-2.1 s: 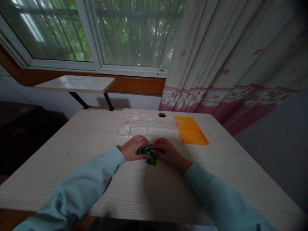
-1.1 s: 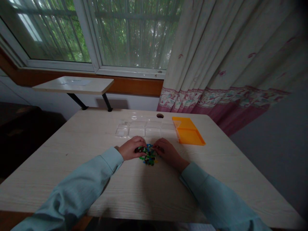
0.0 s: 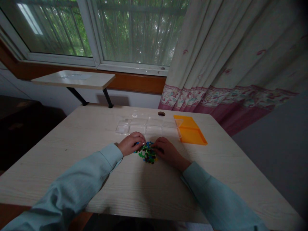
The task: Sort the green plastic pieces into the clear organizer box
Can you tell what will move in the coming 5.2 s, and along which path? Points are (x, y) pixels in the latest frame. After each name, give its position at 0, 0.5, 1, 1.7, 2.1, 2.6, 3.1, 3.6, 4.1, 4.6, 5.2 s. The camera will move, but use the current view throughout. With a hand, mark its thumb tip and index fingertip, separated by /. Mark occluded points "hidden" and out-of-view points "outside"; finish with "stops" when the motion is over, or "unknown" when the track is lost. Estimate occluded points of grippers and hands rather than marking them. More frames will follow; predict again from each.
left hand: (145, 145)/(146, 146) (144, 152)/(144, 149) (145, 148)/(147, 146) (136, 132)/(135, 131) (135, 131)/(134, 129) (131, 128)/(131, 126) (141, 137)/(146, 133) (149, 146)/(150, 146) (136, 132)/(137, 131) (134, 129)/(133, 130) (134, 130)/(134, 129)
right hand: (154, 150)/(152, 148) (156, 149)/(153, 148) (155, 147)/(152, 145) (154, 147)/(149, 144) (149, 148)/(146, 145) (152, 145)/(151, 144) (155, 142)/(153, 142) (153, 146)/(151, 144) (159, 143)/(156, 141) (160, 148)/(156, 146) (161, 147)/(157, 147)

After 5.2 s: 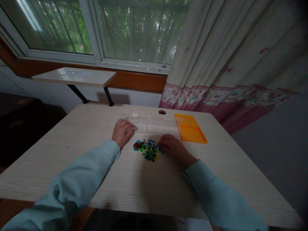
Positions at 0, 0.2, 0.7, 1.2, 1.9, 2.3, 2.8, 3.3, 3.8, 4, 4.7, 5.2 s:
left hand: (135, 128)/(135, 127) (134, 128)/(136, 126) (144, 137)/(149, 133) (153, 147)/(153, 142) (131, 125)/(129, 129) (130, 124)/(131, 126) (133, 126)/(134, 125) (132, 126)/(135, 122) (154, 147)/(154, 140) (152, 146)/(153, 140) (134, 127)/(135, 126) (132, 124)/(131, 126)
right hand: (161, 145)/(157, 146) (161, 145)/(158, 146) (160, 138)/(159, 139) (154, 144)/(154, 147) (162, 143)/(159, 143) (162, 146)/(157, 145) (162, 145)/(159, 145) (161, 143)/(160, 144) (153, 145)/(153, 145) (154, 144)/(154, 147) (159, 140)/(156, 140) (157, 145)/(153, 143)

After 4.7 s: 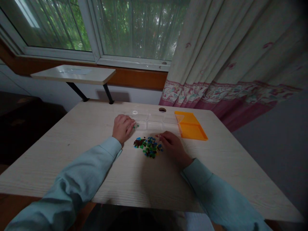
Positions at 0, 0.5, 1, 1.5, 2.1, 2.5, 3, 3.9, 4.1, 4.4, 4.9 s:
left hand: (135, 125)/(135, 124) (132, 122)/(131, 124) (133, 123)/(132, 124) (135, 125)/(134, 124) (132, 124)/(135, 120) (151, 140)/(152, 134) (152, 141)/(151, 138) (131, 121)/(130, 123) stops
right hand: (160, 137)/(156, 138) (158, 142)/(153, 140) (151, 142)/(149, 138) (152, 141)/(151, 139) (156, 135)/(156, 137) (157, 135)/(157, 139) (154, 138)/(155, 144) (158, 147)/(156, 146) (158, 148)/(157, 145) stops

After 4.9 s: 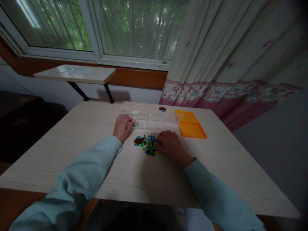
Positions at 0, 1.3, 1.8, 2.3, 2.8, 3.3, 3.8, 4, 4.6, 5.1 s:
left hand: (134, 121)/(132, 123) (133, 122)/(135, 118) (148, 137)/(150, 134) (148, 137)/(148, 136) (133, 121)/(132, 121) (134, 122)/(134, 122) (132, 121)/(134, 118) (136, 124)/(138, 121) (153, 141)/(152, 137) (141, 127)/(141, 126)
right hand: (157, 145)/(158, 142) (158, 140)/(157, 139) (157, 140)/(157, 139) (156, 140)/(155, 139) (156, 148)/(155, 147) (157, 146)/(155, 145) (158, 141)/(157, 141) (158, 137)/(159, 137) (156, 138)/(156, 142) (156, 137)/(154, 139)

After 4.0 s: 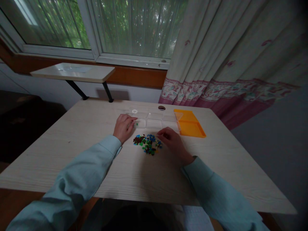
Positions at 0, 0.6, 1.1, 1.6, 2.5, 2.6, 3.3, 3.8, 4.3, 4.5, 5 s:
left hand: (135, 123)/(138, 120) (152, 140)/(152, 136) (140, 126)/(140, 125) (131, 119)/(131, 119) (132, 120)/(132, 120) (132, 121)/(132, 120) (131, 120)/(133, 117) (149, 137)/(152, 133) (146, 133)/(146, 133) (135, 121)/(135, 122) (133, 119)/(132, 120)
right hand: (158, 136)/(158, 136) (155, 137)/(155, 141) (155, 136)/(153, 138) (154, 148)/(151, 147) (154, 145)/(152, 145) (154, 144)/(153, 143) (157, 138)/(156, 138) (156, 137)/(156, 139) (155, 138)/(154, 139) (156, 138)/(155, 138) (155, 144)/(152, 143)

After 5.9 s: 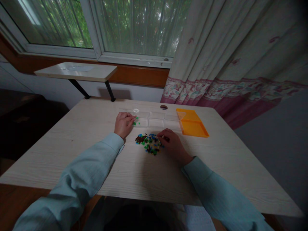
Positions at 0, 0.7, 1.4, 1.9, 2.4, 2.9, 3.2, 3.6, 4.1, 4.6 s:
pile of small colorful plastic pieces: (149, 143) (149, 143) (149, 143) (149, 143) (144, 139) (144, 138) (148, 139) stops
left hand: (135, 119)/(137, 117) (144, 127)/(147, 122) (149, 132)/(151, 128) (138, 119)/(138, 117) (139, 118)/(140, 116) (140, 118)/(140, 117) (138, 119)/(139, 116) (139, 119)/(139, 118) (139, 119)/(141, 116) (141, 121)/(143, 119)
right hand: (158, 137)/(158, 138) (159, 134)/(158, 136) (156, 137)/(154, 138) (151, 149)/(151, 148) (145, 151)/(147, 146) (151, 140)/(153, 138) (161, 132)/(159, 134) (158, 141)/(155, 139) (157, 142)/(154, 141) (157, 139)/(156, 138)

